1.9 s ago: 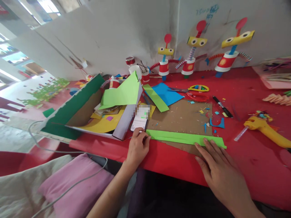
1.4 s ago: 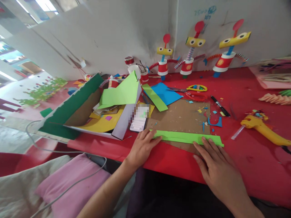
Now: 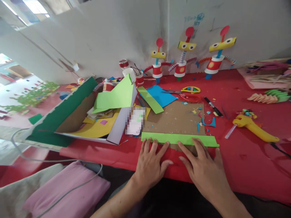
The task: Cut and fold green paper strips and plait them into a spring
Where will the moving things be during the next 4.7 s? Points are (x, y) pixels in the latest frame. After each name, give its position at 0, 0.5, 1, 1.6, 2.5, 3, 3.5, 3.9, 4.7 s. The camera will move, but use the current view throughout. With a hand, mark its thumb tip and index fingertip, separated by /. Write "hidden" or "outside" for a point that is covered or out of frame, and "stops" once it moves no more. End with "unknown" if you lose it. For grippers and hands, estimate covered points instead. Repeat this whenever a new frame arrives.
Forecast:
long folded green paper strip: (179, 139) (178, 140) (177, 139) (179, 123) (159, 103) (157, 106) (164, 107) (182, 101) (166, 115)
left hand: (171, 163)/(168, 142) (166, 161)/(161, 141) (160, 154)/(159, 142) (181, 127)/(180, 125) (156, 97)/(154, 94) (173, 105)/(170, 104) (166, 101)/(164, 101) (148, 95)/(147, 94) (182, 119)/(185, 120)
right hand: (184, 156)/(180, 142) (205, 162)/(197, 145) unknown

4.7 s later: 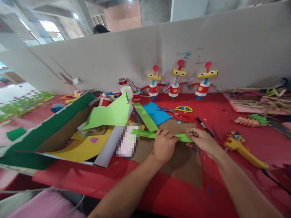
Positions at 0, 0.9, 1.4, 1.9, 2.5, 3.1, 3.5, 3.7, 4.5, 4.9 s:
long folded green paper strip: (161, 135) (159, 136) (158, 135) (158, 134) (160, 135) (162, 136) (171, 143) (166, 143) stops
left hand: (177, 140)/(180, 142) (176, 139)/(175, 141) (175, 139)/(174, 139) (180, 140)/(182, 142) (176, 144)/(182, 142) (179, 146)/(183, 142) (181, 148)/(185, 144) (180, 147)/(184, 144) (173, 145)/(170, 144) (156, 146)/(155, 146)
right hand: (185, 135)/(186, 134) (189, 141)/(189, 144) (190, 141)/(189, 142) (190, 142)/(185, 141) (190, 153)/(187, 140) (189, 141)/(189, 141) (203, 140)/(197, 138) (191, 142)/(188, 144) (186, 142)/(188, 143) (185, 143)/(189, 144)

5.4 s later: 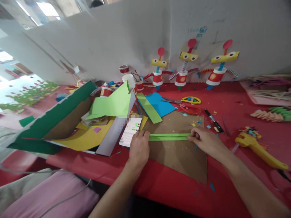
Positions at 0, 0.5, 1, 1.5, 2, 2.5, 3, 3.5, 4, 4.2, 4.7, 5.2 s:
long folded green paper strip: (167, 137) (168, 138) (167, 138) (167, 138) (166, 137) (169, 137) (175, 125) (177, 135) (176, 138) stops
left hand: (144, 138)/(149, 137) (156, 141)/(156, 140) (149, 139)/(148, 140) (147, 138)/(146, 140) (144, 137)/(145, 133) (153, 139)/(154, 132) (158, 120)/(156, 110) (167, 120)/(164, 121) (158, 116)/(155, 118) (158, 116)/(154, 117) (155, 115)/(151, 116) (151, 112)/(148, 115)
right hand: (189, 136)/(194, 138) (189, 137)/(193, 137) (189, 137)/(193, 137) (189, 137)/(193, 137) (189, 137)/(193, 137) (190, 136)/(187, 132) (191, 137)/(190, 137) (181, 146)/(180, 145) (179, 147)/(183, 151) (179, 148)/(184, 151) (179, 148)/(183, 151) (179, 148)/(181, 150)

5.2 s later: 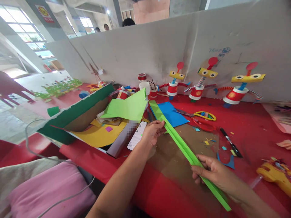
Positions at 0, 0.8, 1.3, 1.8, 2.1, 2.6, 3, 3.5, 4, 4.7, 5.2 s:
long folded green paper strip: (187, 153) (191, 149) (192, 149) (191, 150) (191, 149) (192, 149) (195, 146) (195, 145) (194, 144) (195, 147) (194, 147)
left hand: (164, 121)/(161, 123) (191, 141)/(187, 140) (162, 123)/(162, 123) (133, 159)/(131, 146) (136, 159)/(134, 148) (137, 159)/(134, 147) (137, 159)/(134, 148) (137, 159)/(134, 148) (137, 158)/(134, 148) (137, 159)/(134, 148) (144, 167)/(144, 172)
right hand: (191, 164)/(192, 167) (193, 155)/(193, 161) (193, 157)/(195, 163) (191, 157)/(195, 162) (191, 156)/(194, 158) (193, 156)/(195, 160) (195, 153)/(197, 156) (195, 152)/(197, 155) (195, 154)/(197, 157) (194, 154)/(196, 158) unknown

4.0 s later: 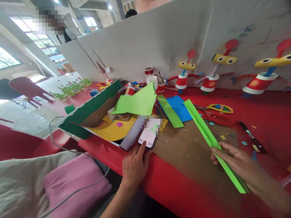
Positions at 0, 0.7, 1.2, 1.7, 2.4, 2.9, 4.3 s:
long folded green paper strip: (209, 138) (210, 141) (208, 141) (207, 142) (207, 146) (198, 129) (184, 125)
left hand: (148, 151)/(145, 141) (148, 152)/(145, 142) (156, 160)/(157, 164) (203, 134)/(199, 135) (197, 125)/(195, 126) (205, 130)/(202, 130) (202, 132)/(205, 128)

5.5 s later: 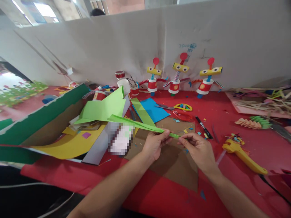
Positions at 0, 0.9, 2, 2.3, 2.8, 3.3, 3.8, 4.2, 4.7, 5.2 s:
long folded green paper strip: (146, 127) (154, 131) (162, 128) (163, 126) (170, 127) (163, 116) (156, 124) (167, 128) (167, 128) (166, 125)
left hand: (170, 131)/(169, 131) (175, 136)/(173, 137) (159, 123)/(160, 123) (150, 118)/(152, 118) (142, 115)/(143, 115) (167, 127)/(166, 124) (166, 127)/(163, 129) (147, 115)/(143, 118) (142, 113)/(142, 115) (140, 113)/(140, 111)
right hand: (180, 138)/(181, 139) (179, 141)/(175, 140) (187, 137)/(185, 139) (191, 135)/(188, 135) (195, 135)/(193, 135) (186, 135)/(183, 137) (181, 141)/(181, 147) (190, 140)/(191, 146) (191, 139)/(192, 145) (193, 136)/(190, 134)

